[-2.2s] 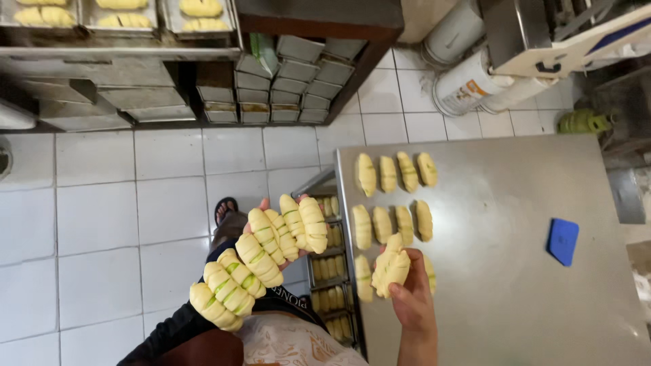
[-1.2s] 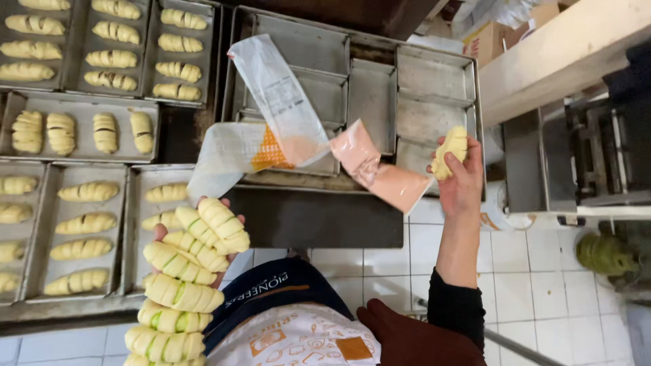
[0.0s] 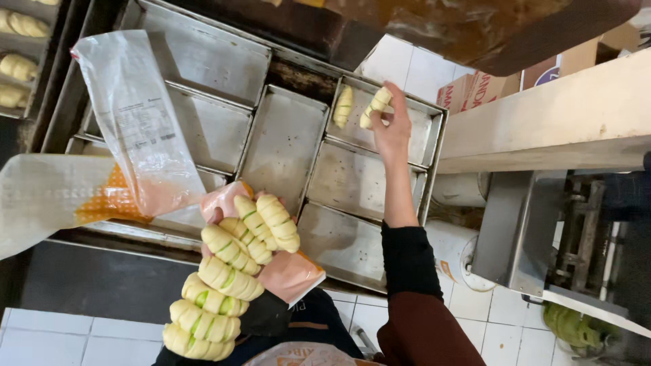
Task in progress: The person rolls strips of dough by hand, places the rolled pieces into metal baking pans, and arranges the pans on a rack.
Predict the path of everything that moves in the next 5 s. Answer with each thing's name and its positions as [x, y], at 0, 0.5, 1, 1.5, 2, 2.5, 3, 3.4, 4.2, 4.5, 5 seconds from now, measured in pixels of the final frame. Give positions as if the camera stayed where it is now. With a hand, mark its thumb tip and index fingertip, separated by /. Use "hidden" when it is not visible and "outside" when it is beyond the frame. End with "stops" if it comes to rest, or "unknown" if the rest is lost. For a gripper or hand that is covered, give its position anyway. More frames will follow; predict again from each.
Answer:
green-striped dough roll: [376, 106] [364, 119] stops
green-striped dough roll: [279, 223] [362, 173] [383, 120] [387, 127] stops
green-striped dough roll: [196, 344] [263, 272] [272, 251] [302, 217] [338, 215] [414, 138] stops
green-striped dough roll: [203, 321] [281, 254] [288, 234] [312, 197] [318, 194] [312, 210] [339, 191] [326, 182] [332, 180] stops
green-striped dough roll: [215, 297] [285, 236] [289, 216] [306, 180] [310, 174] [304, 190] [287, 186] [270, 194] [289, 205] [366, 180] [390, 202]
green-striped dough roll: [230, 279] [300, 220] [305, 200] [325, 159] [320, 149] [313, 165] [292, 159] [276, 168] [296, 169] [299, 182] [319, 163]
green-striped dough roll: [254, 221] [331, 176] [332, 157] [333, 125] [327, 114] [318, 128] [293, 122] [277, 128] [282, 133] [299, 141] [331, 141]
green-striped dough roll: [229, 249] [307, 193] [308, 174] [322, 138] [314, 127] [307, 143] [280, 138] [262, 147] [280, 150] [287, 160] hidden
green-striped dough roll: [247, 240] [320, 192] [323, 175] [327, 152] [330, 132] [324, 147] [301, 139] [284, 147] [300, 157] [307, 161] [333, 174]
left hand: [232, 210]/[264, 209] [323, 131]/[354, 124] [339, 110]/[369, 102] [311, 122]/[338, 108] [314, 123]/[340, 104] [301, 134]/[323, 115] [267, 136]/[289, 113] [248, 141]/[269, 120] [259, 139]/[274, 123] [272, 151]/[297, 134] [312, 148]/[335, 131]
right hand: [375, 120]/[384, 92] [371, 161]/[372, 129] [381, 129]/[395, 106] [324, 234]/[316, 208] [362, 225]/[371, 221] [408, 149]/[416, 134] [363, 194]/[366, 183] [346, 198]/[331, 174] [301, 226]/[298, 213] [364, 198]/[376, 188] [400, 218]/[418, 197]

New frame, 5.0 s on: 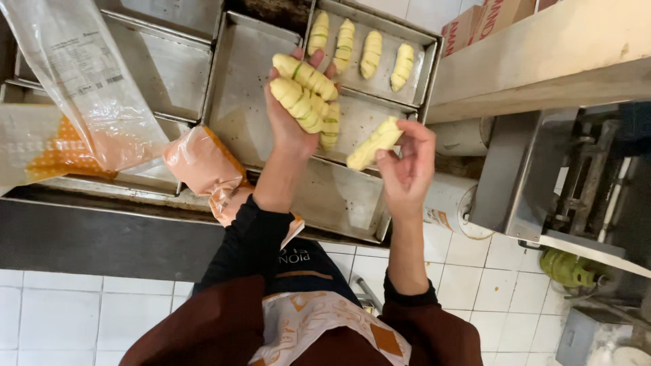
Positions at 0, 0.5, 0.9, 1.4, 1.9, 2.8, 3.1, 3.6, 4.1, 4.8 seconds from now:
peach-colored plastic packet: [219, 183] [219, 183] [219, 183] [219, 183] [238, 198] [196, 261] stops
clear printed bag with peach filling: [86, 76] [86, 76] [86, 76] [86, 76] [86, 76] [86, 76] [91, 90] [9, 208] [22, 248] [22, 248]
translucent bag with orange pattern: [46, 144] [46, 144] [46, 144] [46, 144] [46, 144] [46, 144] [46, 144] [10, 102] outside [129, 236]
green-striped dough roll: [373, 143] [385, 143] [389, 131] [379, 140] [379, 140] [379, 140] [379, 140] [379, 140] [379, 140] hidden
green-striped dough roll: [296, 105] [314, 121] [327, 134] [257, 167] [321, 187] stops
green-striped dough roll: [305, 76] [353, 101] [350, 120] [289, 189] stops
green-striped dough roll: [310, 115] [339, 128] [361, 139] [361, 139] [361, 139] [361, 139] [361, 139] [361, 139] [361, 139] hidden
left hand: [274, 78]/[302, 57] [344, 105]/[345, 82] [318, 113]/[358, 109] [224, 145]/[276, 129] [200, 140]/[195, 105] outside outside outside/[2, 125] outside [55, 342]/[76, 304]
right hand: [376, 154]/[395, 128] [383, 162]/[405, 140] [377, 166]/[402, 136] [290, 214]/[302, 184] [310, 226]/[333, 199] [184, 236]/[205, 208] [98, 104]/[131, 86] [75, 282]/[82, 269] [65, 271]/[90, 227] [130, 275]/[143, 251]

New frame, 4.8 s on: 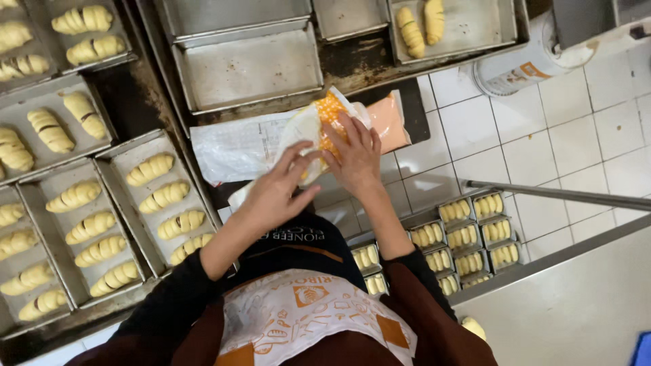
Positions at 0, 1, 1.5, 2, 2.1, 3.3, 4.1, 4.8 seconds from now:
translucent bag with orange pattern: [305, 137] [292, 149] stops
left hand: [320, 196]/[318, 161] [412, 280]/[432, 270] outside [329, 305]/[342, 251] [333, 285]/[323, 225] outside outside outside
right hand: [325, 162]/[325, 136] outside outside [377, 284]/[382, 254] [372, 232]/[372, 202] outside outside outside

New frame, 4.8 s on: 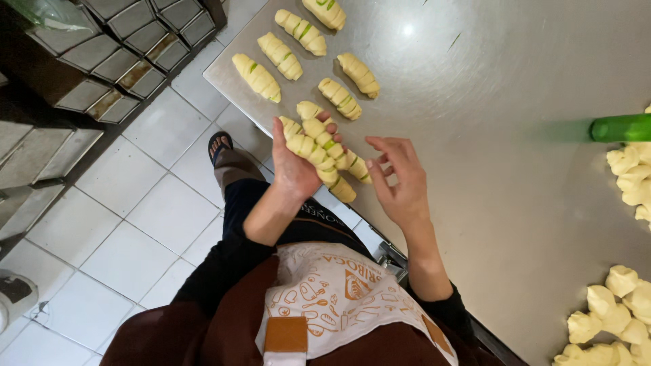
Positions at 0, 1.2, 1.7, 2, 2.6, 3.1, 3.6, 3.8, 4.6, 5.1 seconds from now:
green-striped dough roll: [340, 99] [340, 99] [340, 99] [336, 90] outside outside outside outside outside outside
green-striped dough roll: [358, 75] [358, 75] [358, 75] [347, 67] outside outside outside outside stops
green-striped dough roll: hidden [291, 138] [234, 186] [155, 185] outside outside outside outside outside outside
green-striped dough roll: hidden [230, 179] [249, 163] [175, 157] outside outside outside outside outside outside
green-striped dough roll: hidden [241, 170] [253, 143] [170, 133] outside outside outside outside outside outside
green-striped dough roll: [323, 137] [240, 143] [265, 106] [170, 85] outside outside outside outside outside outside
green-striped dough roll: hidden hidden hidden [192, 131] outside outside outside outside outside outside
green-striped dough roll: hidden [244, 157] [266, 125] [189, 110] outside outside outside outside outside outside
left hand: [275, 125]/[329, 119] [193, 149]/[240, 130] [214, 110]/[273, 96] [134, 103]/[200, 78] outside outside outside outside outside outside
right hand: [365, 168]/[363, 142] [300, 165]/[298, 132] [288, 151]/[290, 86] [342, 112]/[347, 88] outside outside outside outside outside outside

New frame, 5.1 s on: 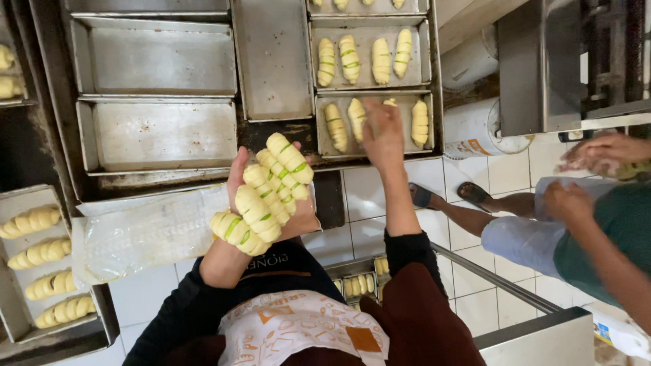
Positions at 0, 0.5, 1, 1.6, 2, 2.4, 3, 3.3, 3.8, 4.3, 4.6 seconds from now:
green-striped dough roll: [239, 233] [263, 193] [285, 109] stops
green-striped dough roll: [257, 213] [278, 165] [208, 160] [272, 95] [269, 79] stops
green-striped dough roll: [267, 193] [273, 145] [199, 138] [195, 127] [227, 116] [270, 63] [262, 46] stops
green-striped dough roll: [290, 159] [281, 119] [193, 102] [181, 82] [207, 72] [182, 64] [204, 79] [255, 46] [265, 12] stops
green-striped dough roll: [280, 190] [241, 158] [208, 130] [198, 109] [194, 106] [190, 102] [196, 115] [226, 91] [173, 79] outside outside
green-striped dough roll: [283, 174] [272, 132] [196, 116] [182, 95] [203, 85] [183, 79] [195, 93] [235, 68] [172, 65] outside outside
left hand: [247, 155]/[282, 157] [240, 118]/[269, 115] [154, 124]/[187, 95] [139, 101]/[165, 75] [169, 89]/[178, 70] [135, 91]/[157, 65] [150, 89]/[179, 67] [198, 54]/[225, 39] [137, 68]/[168, 49] outside outside
right hand: [368, 133]/[369, 110] [280, 201]/[275, 177] [281, 120]/[284, 95] [261, 107]/[254, 71] [224, 130]/[212, 95] [273, 52]/[261, 38] [267, 63]/[250, 39] [248, 50]/[236, 25] [194, 84]/[179, 49] outside outside

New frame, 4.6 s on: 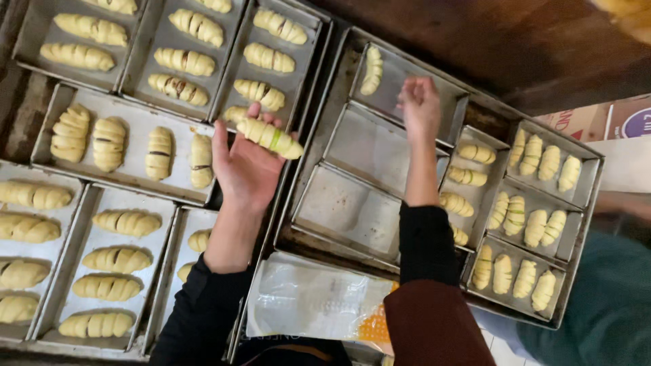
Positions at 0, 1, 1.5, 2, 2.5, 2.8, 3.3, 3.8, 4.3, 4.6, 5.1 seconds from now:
green-striped dough roll: [270, 138] [395, 114] [383, 81] [396, 84] hidden hidden hidden hidden hidden hidden [411, 95]
green-striped dough roll: hidden hidden hidden hidden outside outside outside outside outside outside [272, 247]
green-striped dough roll: hidden hidden hidden hidden outside outside outside outside outside outside [284, 275]
green-striped dough roll: hidden hidden hidden hidden outside outside outside outside outside outside [301, 263]
green-striped dough roll: hidden hidden hidden hidden outside outside outside outside outside outside [469, 121]
left hand: [220, 128]/[259, 114] [282, 120]/[316, 96] [214, 161]/[254, 144] [138, 222]/[188, 194] outside outside outside outside outside outside [277, 252]/[294, 235]
right hand: [406, 98]/[406, 90] [401, 122]/[406, 101] [384, 82]/[382, 58] [384, 89]/[395, 76] outside outside outside outside outside outside [458, 145]/[475, 140]

